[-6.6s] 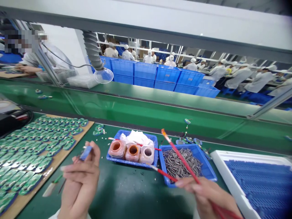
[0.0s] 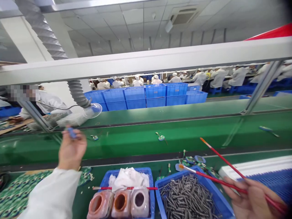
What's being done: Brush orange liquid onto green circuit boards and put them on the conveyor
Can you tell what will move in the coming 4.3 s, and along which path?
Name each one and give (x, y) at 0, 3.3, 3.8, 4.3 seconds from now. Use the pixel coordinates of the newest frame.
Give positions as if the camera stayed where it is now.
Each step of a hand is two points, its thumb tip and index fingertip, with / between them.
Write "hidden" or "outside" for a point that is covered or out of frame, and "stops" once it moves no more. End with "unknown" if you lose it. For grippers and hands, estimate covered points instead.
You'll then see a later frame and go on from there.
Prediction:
pair of red paintbrushes: (237, 181) hidden outside outside
green circuit board with blue back and wires: (72, 133) (118, 184) (119, 185) (123, 188)
left hand: (69, 129)/(79, 129) (106, 205)/(97, 189) (106, 207)/(100, 190) (109, 209)/(106, 190)

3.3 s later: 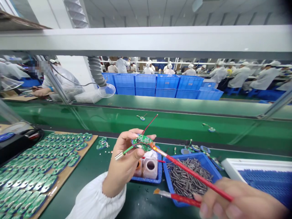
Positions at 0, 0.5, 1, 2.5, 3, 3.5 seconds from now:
pair of red paintbrushes: hidden (215, 195) (221, 188) hidden hidden outside
green circuit board with blue back and wires: (144, 143) (145, 144) (148, 147) (187, 124) stops
green circuit board with blue back and wires: (142, 118) (142, 118) (142, 118) (171, 118) (167, 89) (130, 135)
left hand: (144, 149)/(136, 139) (145, 149)/(139, 139) (147, 152)/(143, 140) (172, 117)/(171, 115) (175, 89)/(174, 88) (127, 142)/(128, 131)

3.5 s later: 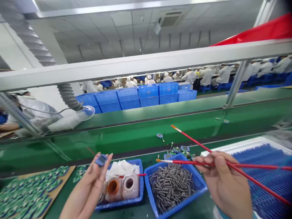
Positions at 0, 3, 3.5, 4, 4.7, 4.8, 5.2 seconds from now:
pair of red paintbrushes: (221, 161) hidden hidden hidden (107, 190) (109, 184) (113, 187)
green circuit board with blue back and wires: (101, 160) (122, 183) (119, 179) (83, 166) (62, 164) (65, 165) (71, 163)
left hand: (97, 169)/(99, 156) (130, 205)/(116, 168) (129, 196)/(114, 167) (95, 176)/(65, 163) (68, 175)/(39, 159) (69, 175)/(42, 158) (74, 173)/(54, 155)

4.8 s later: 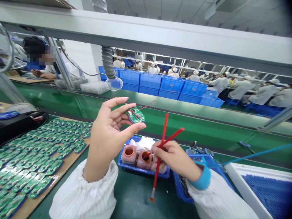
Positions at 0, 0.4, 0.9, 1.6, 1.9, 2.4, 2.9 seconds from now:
pair of red paintbrushes: (161, 149) (177, 153) (184, 151) (239, 166) (235, 170) (250, 174) outside
green circuit board with blue back and wires: (136, 116) (140, 117) (144, 119) (153, 126) (157, 130) (157, 130) (164, 115)
left hand: (145, 126)/(127, 101) (149, 126)/(132, 103) (151, 129)/(139, 105) (157, 139)/(154, 113) (160, 140)/(161, 116) (161, 137)/(161, 117) (167, 119)/(166, 116)
right hand: (147, 148)/(153, 158) (162, 152)/(163, 165) (169, 148)/(170, 159) (263, 156)/(258, 163) (257, 161)/(248, 166) (272, 165)/(267, 168) outside/(277, 169)

